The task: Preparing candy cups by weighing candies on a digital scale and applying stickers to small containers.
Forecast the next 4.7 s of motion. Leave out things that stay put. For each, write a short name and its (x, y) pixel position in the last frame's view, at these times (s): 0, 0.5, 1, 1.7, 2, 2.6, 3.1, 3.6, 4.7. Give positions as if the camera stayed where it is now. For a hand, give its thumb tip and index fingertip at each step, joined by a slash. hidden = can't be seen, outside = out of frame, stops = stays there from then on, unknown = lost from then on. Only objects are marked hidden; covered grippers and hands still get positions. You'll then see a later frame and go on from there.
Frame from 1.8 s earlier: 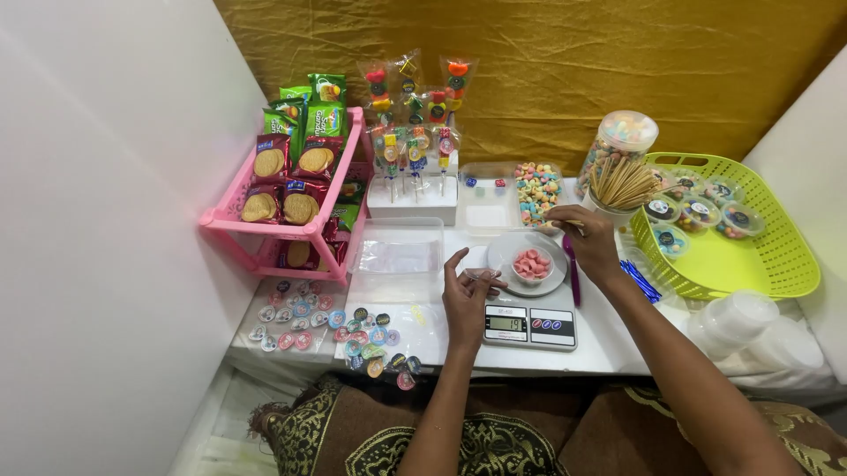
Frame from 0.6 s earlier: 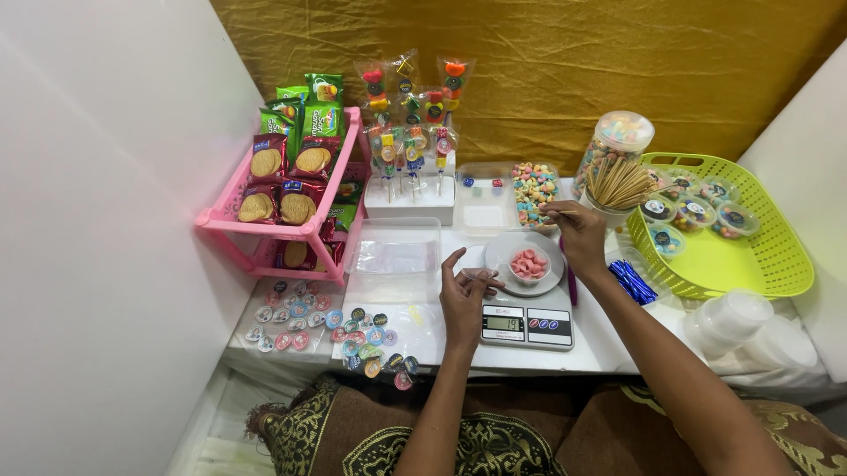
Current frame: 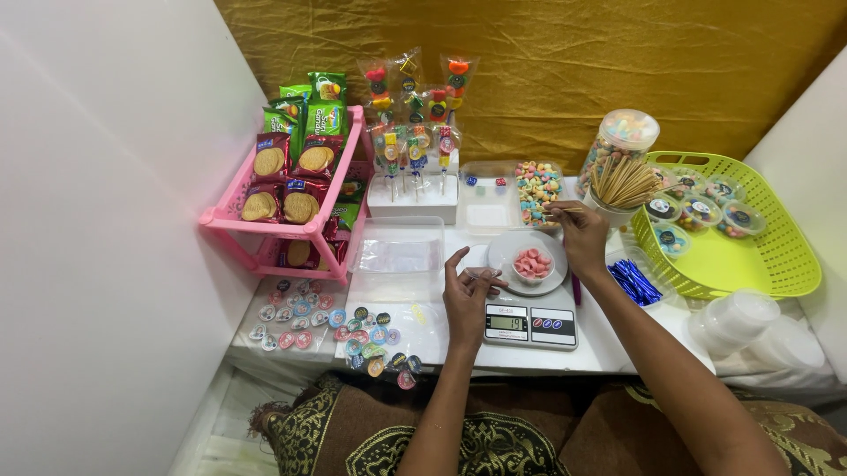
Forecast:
pair of wooden skewers: (556, 212) (560, 213) (586, 213) (575, 253) (577, 251) (583, 221) (550, 167) (547, 162) (579, 163)
right hand: (556, 205)/(548, 207) (556, 205)/(549, 207) (587, 205)/(575, 209) (575, 248)/(567, 257) (578, 246)/(568, 254) (586, 216)/(577, 220) (544, 162)/(543, 163) (541, 156)/(539, 158) (569, 164)/(560, 165)

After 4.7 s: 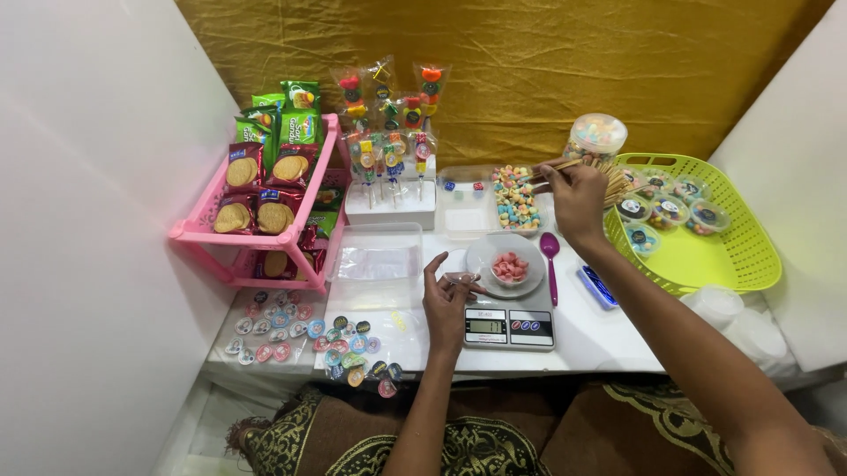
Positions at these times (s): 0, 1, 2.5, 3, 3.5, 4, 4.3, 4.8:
pair of wooden skewers: (552, 168) (559, 259) (523, 168) (561, 222) (524, 175) (522, 175) (524, 174) (561, 252)
right hand: (542, 169)/(534, 171) (565, 255)/(552, 259) (519, 161)/(512, 166) (560, 215)/(552, 221) (521, 173)/(516, 176) (513, 171)/(508, 174) (517, 170)/(514, 173) (563, 247)/(554, 251)

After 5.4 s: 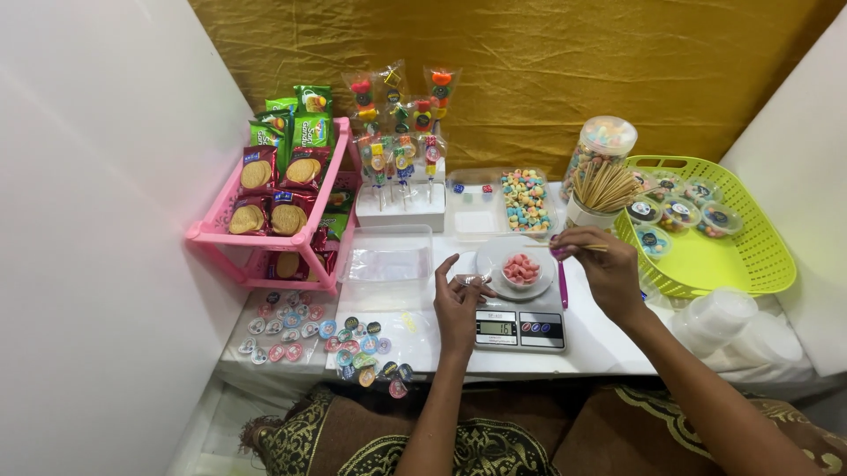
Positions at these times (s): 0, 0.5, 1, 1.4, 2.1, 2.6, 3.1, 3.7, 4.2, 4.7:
pair of wooden skewers: (565, 246) (534, 168) (532, 161) (534, 165) (568, 253) (568, 190) (535, 163) (535, 167) (550, 171) (569, 263)
right hand: (566, 241)/(555, 244) (529, 160)/(527, 168) (526, 153)/(522, 160) (533, 157)/(526, 163) (572, 251)/(563, 252) (564, 184)/(557, 190) (530, 155)/(524, 164) (535, 160)/(528, 166) (548, 165)/(540, 170) (571, 258)/(563, 261)

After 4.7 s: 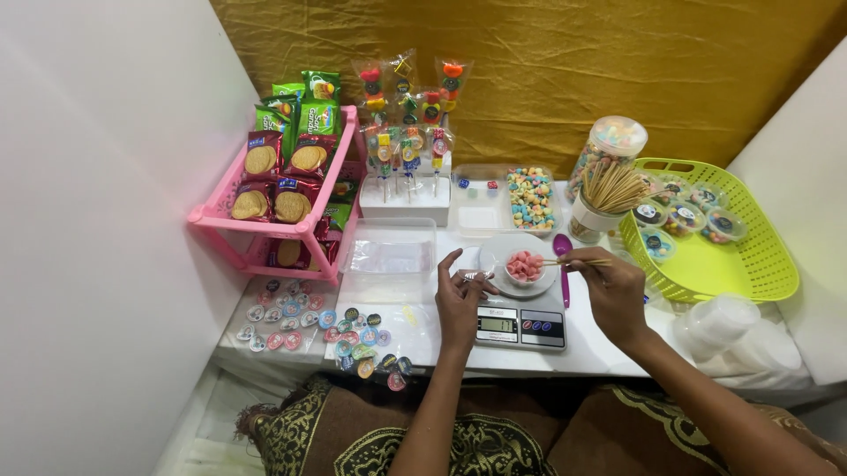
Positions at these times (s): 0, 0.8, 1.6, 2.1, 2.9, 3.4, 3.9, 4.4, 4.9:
pair of wooden skewers: (572, 262) (584, 221) (550, 152) (540, 158) (546, 161) (599, 199) (568, 262) (577, 255) (580, 215)
right hand: (574, 256)/(566, 260) (581, 216)/(572, 222) (541, 152)/(540, 158) (531, 159)/(535, 164) (538, 158)/(541, 172) (590, 190)/(581, 200) (569, 258)/(560, 261) (590, 248)/(571, 255) (575, 208)/(564, 213)

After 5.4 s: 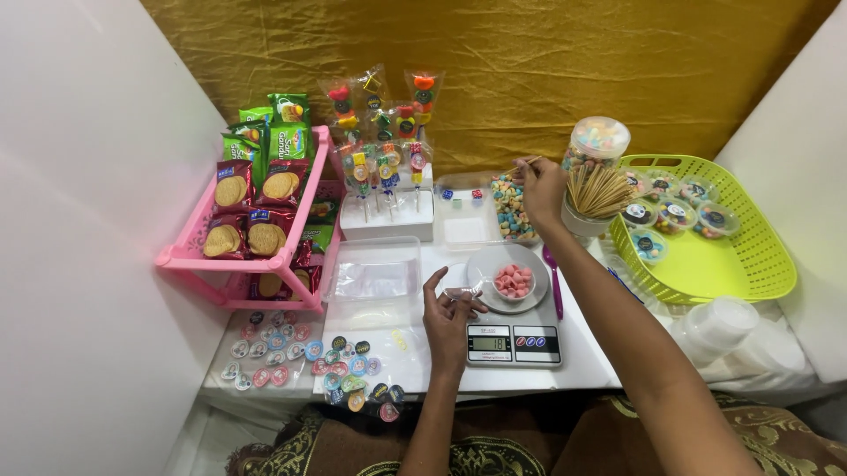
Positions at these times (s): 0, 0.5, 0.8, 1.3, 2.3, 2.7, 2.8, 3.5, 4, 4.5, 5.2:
pair of wooden skewers: (525, 164) (516, 165) (520, 166) (568, 254) (571, 298) (575, 281) (577, 279) (555, 225) (548, 216) (546, 212) (537, 207)
right hand: (521, 158)/(513, 161) (512, 158)/(505, 160) (517, 158)/(510, 162) (584, 252)/(571, 254) (568, 292)/(549, 298) (590, 281)/(568, 284) (594, 277)/(570, 280) (555, 220)/(543, 220) (551, 210)/(537, 211) (545, 206)/(532, 208) (536, 204)/(527, 206)

